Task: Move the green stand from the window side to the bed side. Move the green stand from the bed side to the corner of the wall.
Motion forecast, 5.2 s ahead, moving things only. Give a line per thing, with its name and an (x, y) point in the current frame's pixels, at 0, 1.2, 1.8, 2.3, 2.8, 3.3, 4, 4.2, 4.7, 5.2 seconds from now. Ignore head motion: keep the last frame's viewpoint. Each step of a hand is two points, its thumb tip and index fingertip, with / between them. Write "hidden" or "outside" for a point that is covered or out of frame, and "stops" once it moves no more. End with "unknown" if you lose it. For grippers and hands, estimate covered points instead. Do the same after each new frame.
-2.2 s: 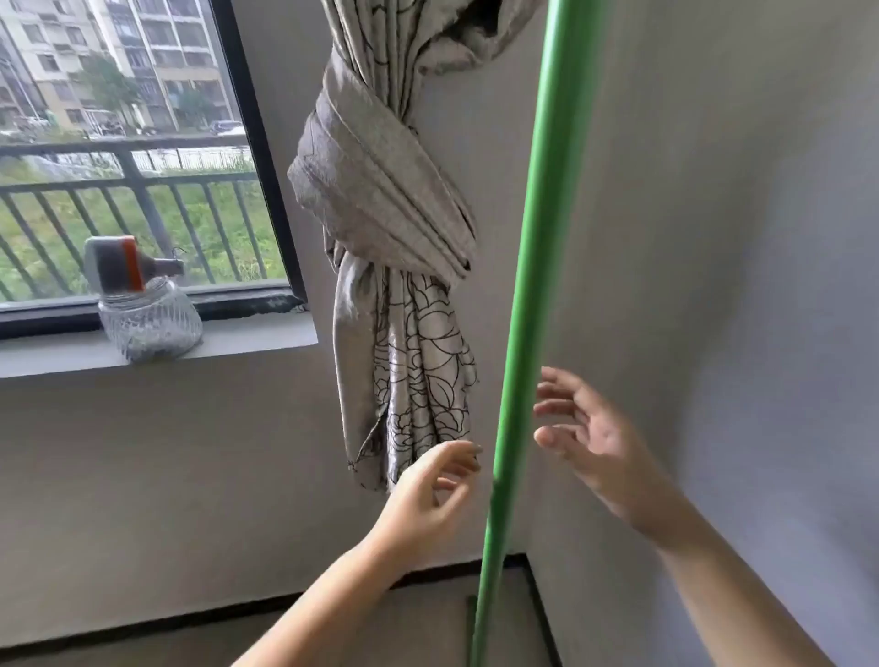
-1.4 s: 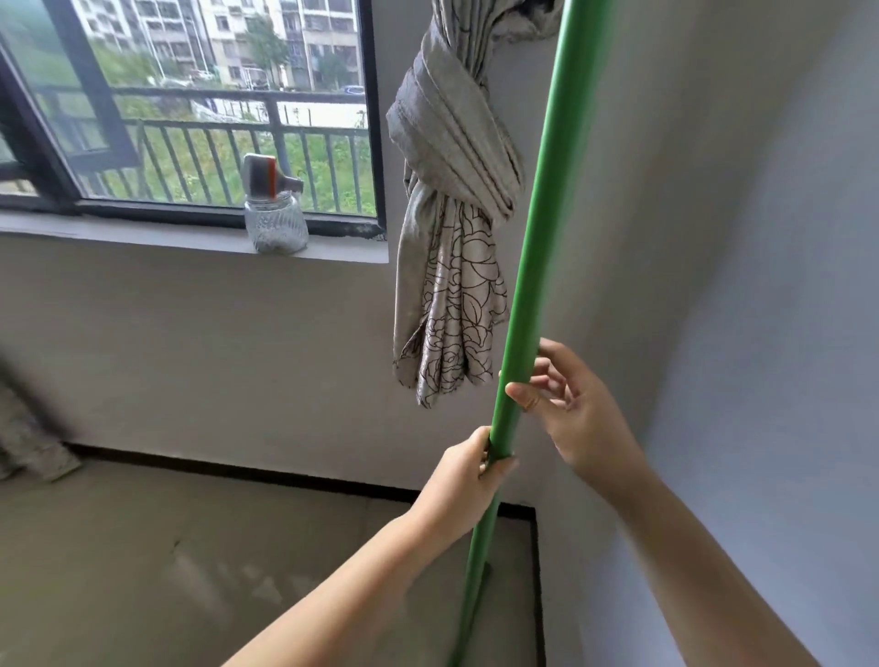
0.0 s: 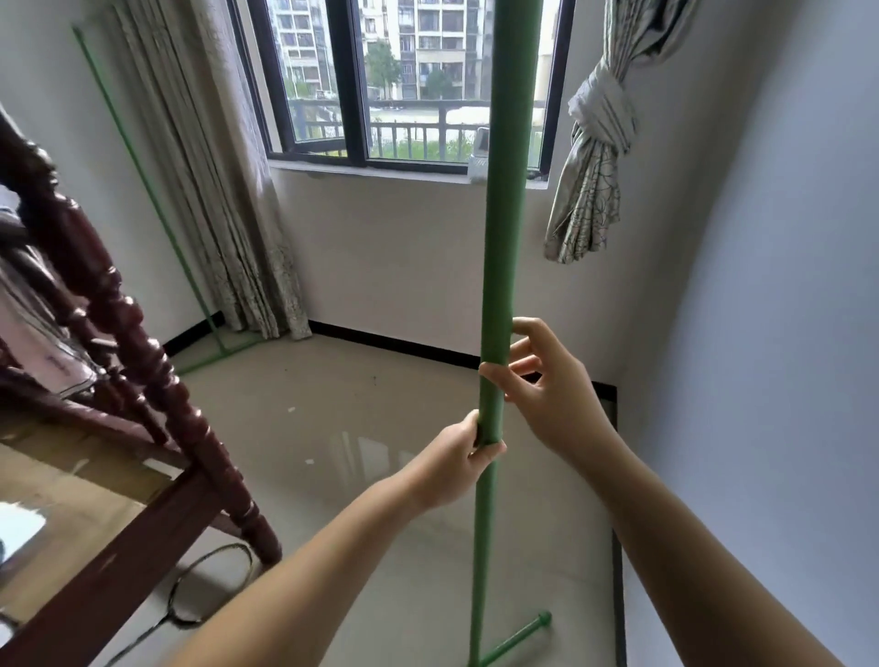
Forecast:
green clothes rack stand: (497, 309) hidden hidden hidden hidden hidden (257, 365) stops

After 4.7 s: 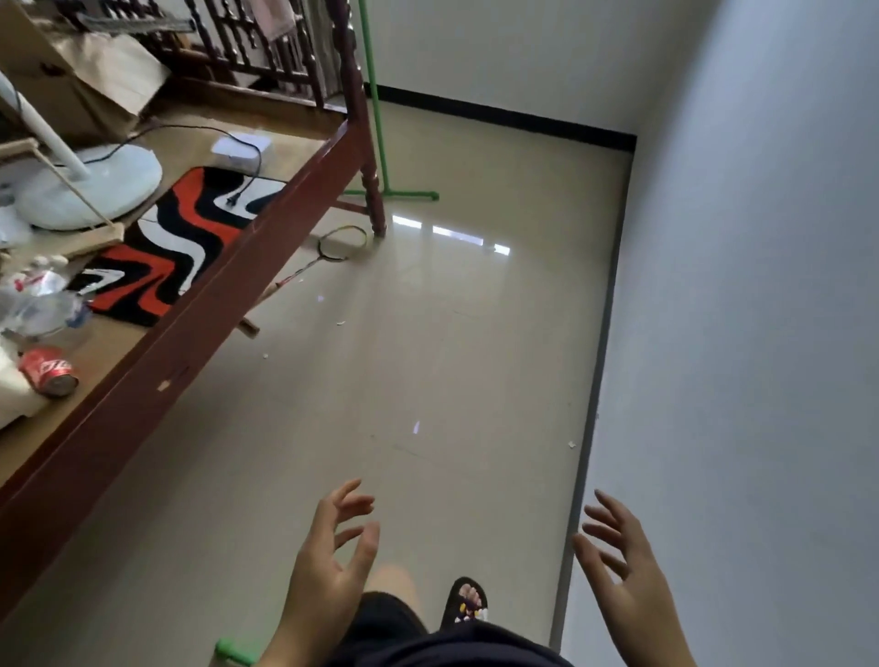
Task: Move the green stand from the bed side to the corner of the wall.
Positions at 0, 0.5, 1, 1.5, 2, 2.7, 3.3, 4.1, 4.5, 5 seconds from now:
green clothes rack stand: (375, 103) (375, 103) (375, 103) (375, 103) (375, 103) (375, 103) (375, 103) (315, 59) (511, 81) (690, 63)
left hand: (376, 535)/(369, 489) (423, 230)/(416, 210) (489, 112)/(487, 94) (520, 33)/(512, 24) outside outside outside outside outside outside
right hand: (569, 535)/(587, 494) (560, 264)/(573, 235) (603, 126)/(615, 112) (605, 27)/(610, 22) outside outside outside outside outside outside

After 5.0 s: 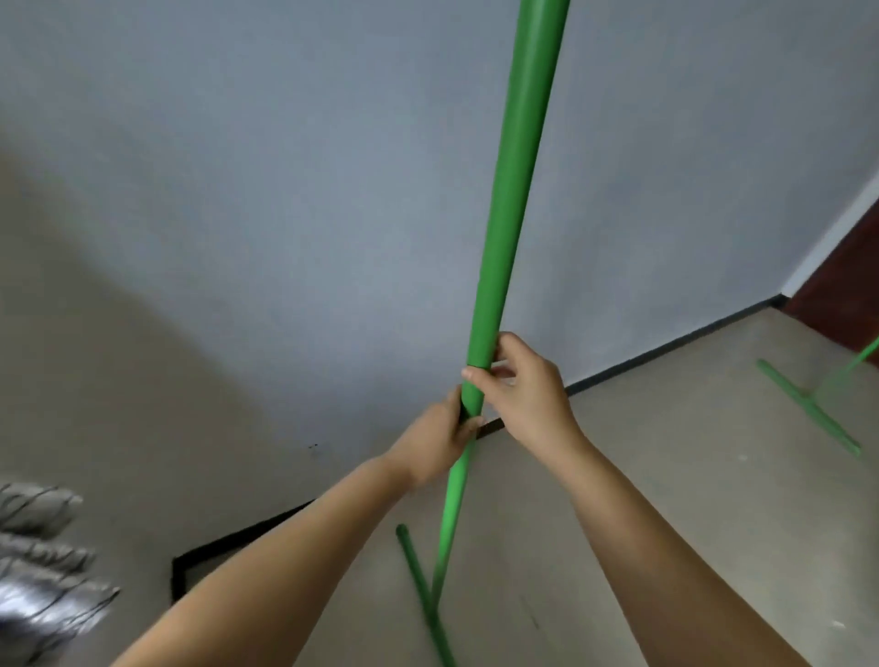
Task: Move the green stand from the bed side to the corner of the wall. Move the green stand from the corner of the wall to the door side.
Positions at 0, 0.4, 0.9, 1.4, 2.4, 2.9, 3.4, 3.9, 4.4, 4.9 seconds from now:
green clothes rack stand: (486, 316) (293, 325) (80, 345) (12, 363) (815, 312) (815, 312) (815, 312) (815, 312) (815, 312) (763, 221)
left hand: (483, 416)/(473, 393) (292, 430)/(288, 416) (36, 461)/(37, 444) outside outside/(464, 638) (676, 576)/(706, 543) (840, 409)/(858, 390) outside outside outside
right hand: (461, 371)/(472, 358) (247, 390)/(252, 373) outside outside outside outside outside outside outside outside

